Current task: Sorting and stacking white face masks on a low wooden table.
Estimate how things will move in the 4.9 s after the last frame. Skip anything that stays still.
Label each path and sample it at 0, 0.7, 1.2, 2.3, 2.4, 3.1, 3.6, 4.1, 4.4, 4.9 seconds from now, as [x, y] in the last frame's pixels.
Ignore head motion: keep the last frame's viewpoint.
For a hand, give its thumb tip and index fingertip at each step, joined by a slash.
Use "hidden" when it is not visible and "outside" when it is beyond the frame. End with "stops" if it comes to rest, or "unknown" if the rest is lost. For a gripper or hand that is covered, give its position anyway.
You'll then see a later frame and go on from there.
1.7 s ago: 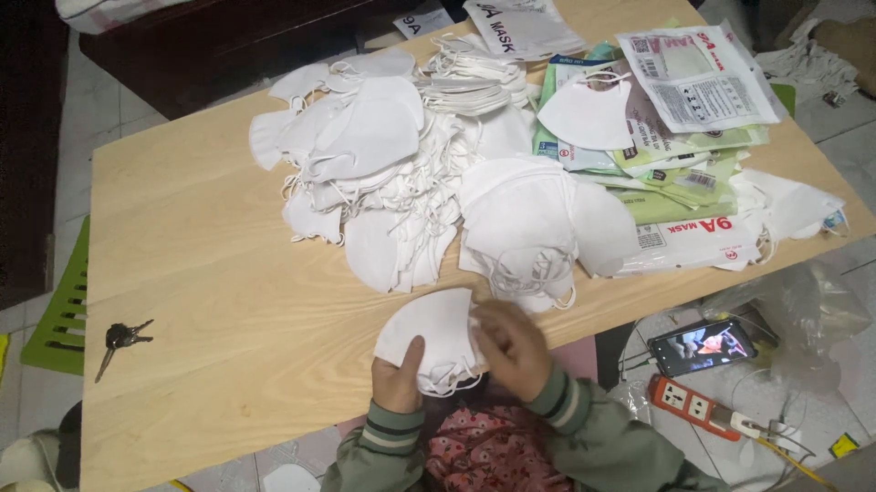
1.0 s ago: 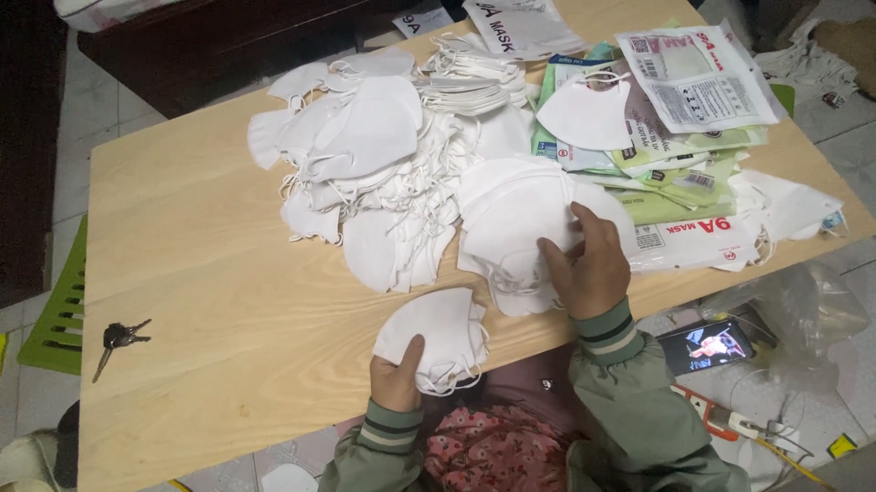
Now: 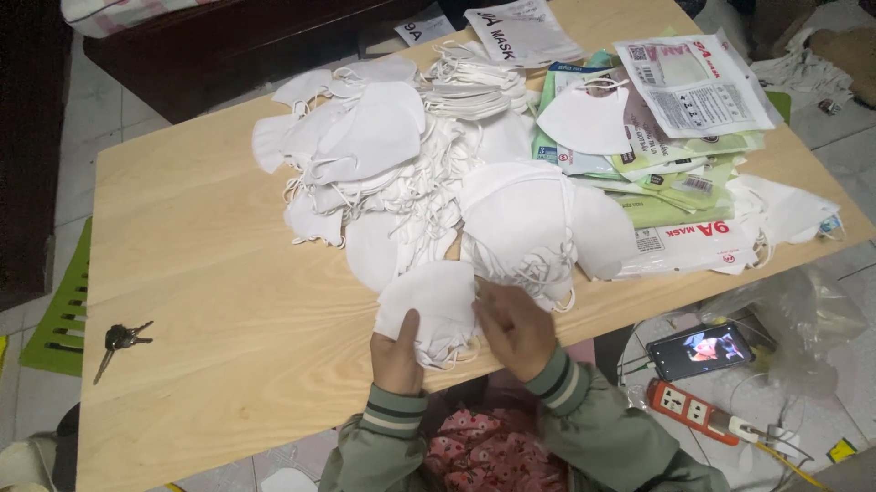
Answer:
white face mask: hidden [523, 236] [439, 313] hidden hidden hidden hidden hidden hidden hidden
white face mask: hidden hidden hidden [526, 237] [500, 254] [446, 300] hidden hidden hidden hidden
white face mask: hidden hidden hidden hidden hidden hidden [531, 240] [442, 306] hidden hidden
left hand: [415, 314]/[401, 298] [417, 316]/[408, 300] [369, 317]/[391, 300] [419, 320]/[408, 303] [415, 318]/[406, 302] [411, 321]/[404, 306] [417, 321]/[406, 306] [412, 322]/[405, 307] [424, 321]/[410, 305] [425, 323]/[409, 307]
right hand: [477, 308]/[481, 290] [529, 254]/[528, 241] [461, 334]/[455, 320] [522, 269]/[515, 260] [504, 292]/[500, 279] [502, 287]/[497, 276] [526, 263]/[520, 250] [450, 345]/[442, 330] [484, 313]/[474, 291] [523, 263]/[518, 250]

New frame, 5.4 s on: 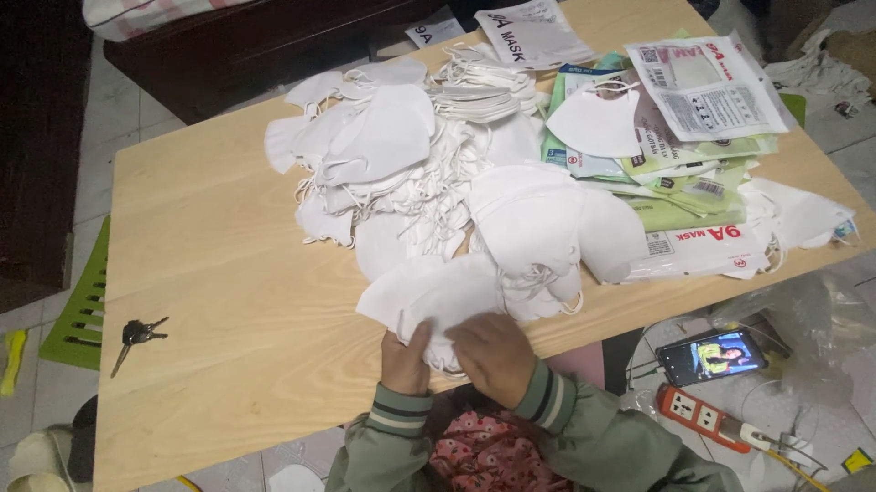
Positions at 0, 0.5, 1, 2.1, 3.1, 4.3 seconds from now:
stack of white face masks: [433, 305] [456, 339] [455, 334] [443, 335] [447, 327] [453, 324]
white face mask: hidden hidden [485, 265] [448, 332] hidden hidden
left hand: [425, 327]/[425, 314] [461, 342]/[451, 318] [438, 324]/[430, 304] [426, 340]/[418, 314] [429, 331]/[416, 308] [436, 334]/[426, 309]
right hand: [457, 350]/[448, 336] [446, 316]/[445, 277] [527, 264]/[524, 255] [475, 320]/[481, 275] [513, 273]/[516, 236] [520, 280]/[517, 258]

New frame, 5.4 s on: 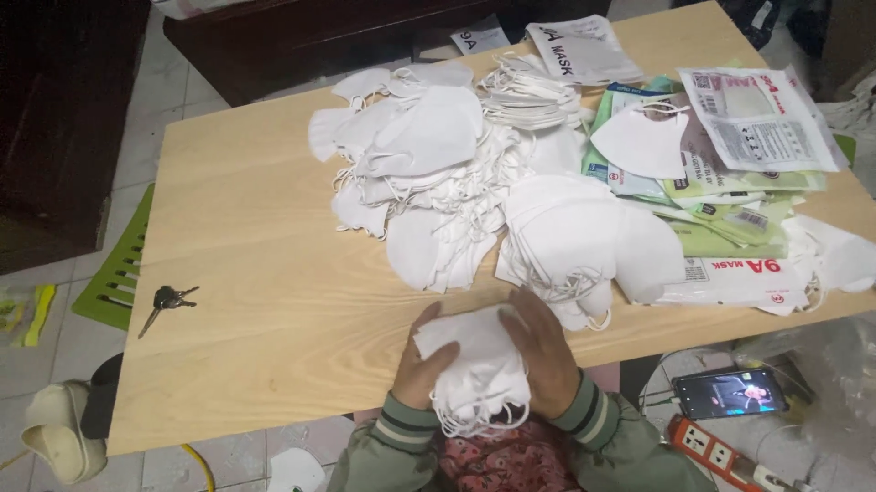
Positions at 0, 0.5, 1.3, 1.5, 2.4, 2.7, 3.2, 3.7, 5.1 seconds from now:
stack of white face masks: [474, 366] [468, 357] [465, 350] [464, 346] [480, 388] [461, 346] stops
left hand: [451, 351]/[438, 309] [418, 356]/[425, 318] [445, 365]/[423, 313] [449, 360]/[426, 309] [478, 384]/[472, 346] [433, 332]/[448, 319] stops
right hand: [489, 364]/[501, 311] [480, 376]/[489, 320] [479, 376]/[499, 308] [473, 379]/[492, 310] [487, 391]/[486, 332] [524, 335]/[507, 301] [504, 348]/[490, 321] [509, 331]/[489, 326] [505, 342]/[493, 317]

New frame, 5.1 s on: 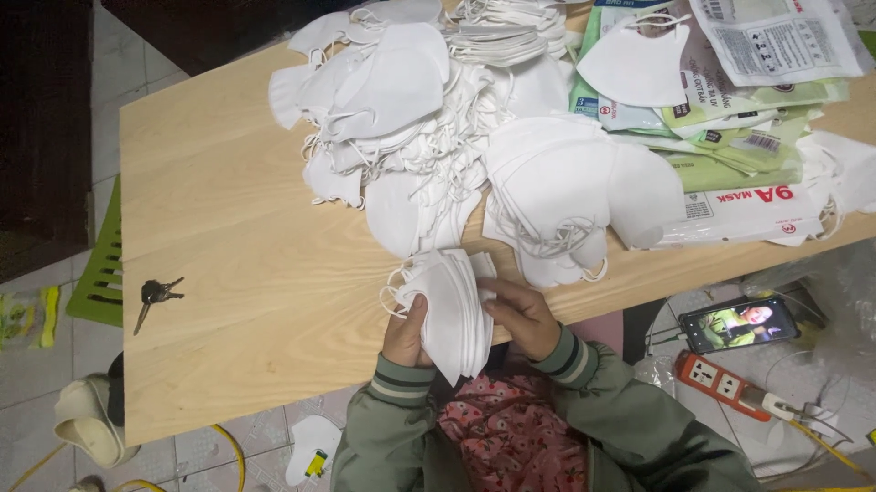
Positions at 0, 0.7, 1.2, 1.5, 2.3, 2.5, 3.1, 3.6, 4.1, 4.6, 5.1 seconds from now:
right hand: [498, 302]/[484, 278] [501, 306]/[488, 276] [486, 316]/[486, 262] [512, 294]/[489, 279] [504, 302]/[489, 277] [509, 299]/[495, 274] [500, 308]/[488, 274] [506, 303]/[493, 275] [497, 312]/[487, 278] [509, 298]/[490, 275] [504, 301]/[490, 267]

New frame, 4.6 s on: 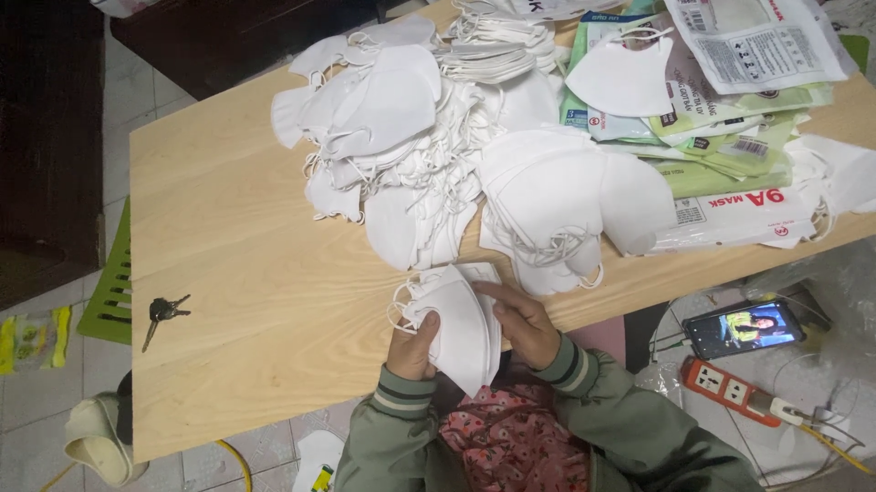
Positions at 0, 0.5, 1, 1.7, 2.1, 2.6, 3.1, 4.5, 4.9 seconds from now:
stack of white face masks: [457, 325] [459, 324] [450, 311] [450, 316] [445, 327] [447, 325] [444, 319] [216, 386] [404, 320]
left hand: [427, 316]/[433, 300] [429, 314]/[437, 298] [428, 321]/[428, 302] [436, 333]/[422, 316] [453, 352]/[405, 292] [462, 348]/[404, 291] [427, 335]/[411, 317] [216, 415]/[187, 383] [395, 351]/[361, 322]
right hand: [505, 306]/[485, 283] [499, 308]/[484, 275] [483, 335]/[490, 255] [484, 336]/[474, 292] [477, 346]/[474, 278] [470, 342]/[467, 292] [561, 290]/[556, 254] [359, 371]/[322, 346] [433, 334]/[422, 321]

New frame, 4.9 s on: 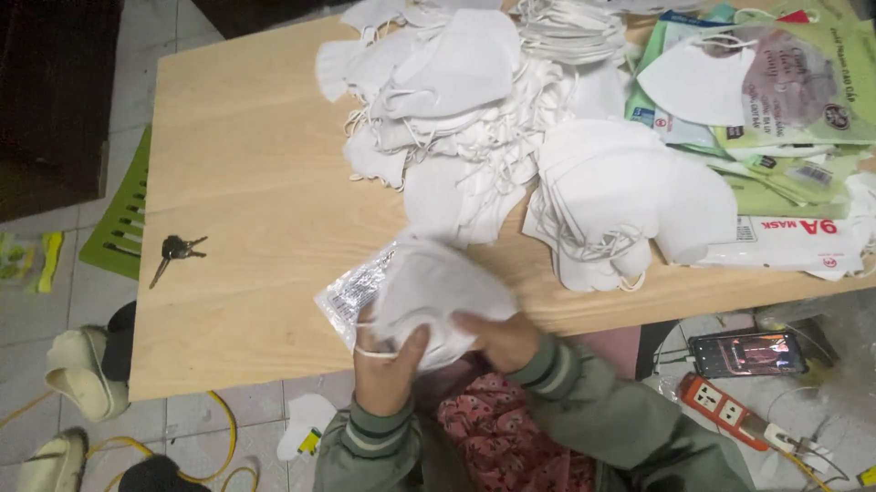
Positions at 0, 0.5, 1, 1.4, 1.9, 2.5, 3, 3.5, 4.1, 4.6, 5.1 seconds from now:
stack of white face masks: [435, 301] [549, 265] [460, 339] [474, 327] [478, 326] [460, 306] [432, 291] [458, 334] hidden hidden hidden
clear 9A mask bag with red lettering: [359, 291] [403, 297] [376, 316] [374, 322] [363, 326] [401, 280] [413, 292] [452, 345] [219, 170] [207, 163] [207, 163]
left hand: [425, 333]/[391, 296] [445, 354]/[435, 321] [452, 350]/[432, 312] [424, 324]/[423, 310] [431, 326]/[428, 306] [460, 335]/[456, 308] [486, 349]/[484, 322] [420, 368]/[426, 346] [222, 196]/[232, 191] [435, 289]/[436, 267] [488, 317]/[494, 299]
right hand: [463, 319]/[449, 303] [573, 293]/[549, 274] [484, 336]/[472, 303] [504, 330]/[489, 284] [489, 322]/[481, 289] [467, 333]/[459, 314] [482, 327]/[469, 306] [487, 321]/[473, 286] [496, 322]/[484, 292] [588, 250]/[596, 218] [597, 241]/[604, 209]

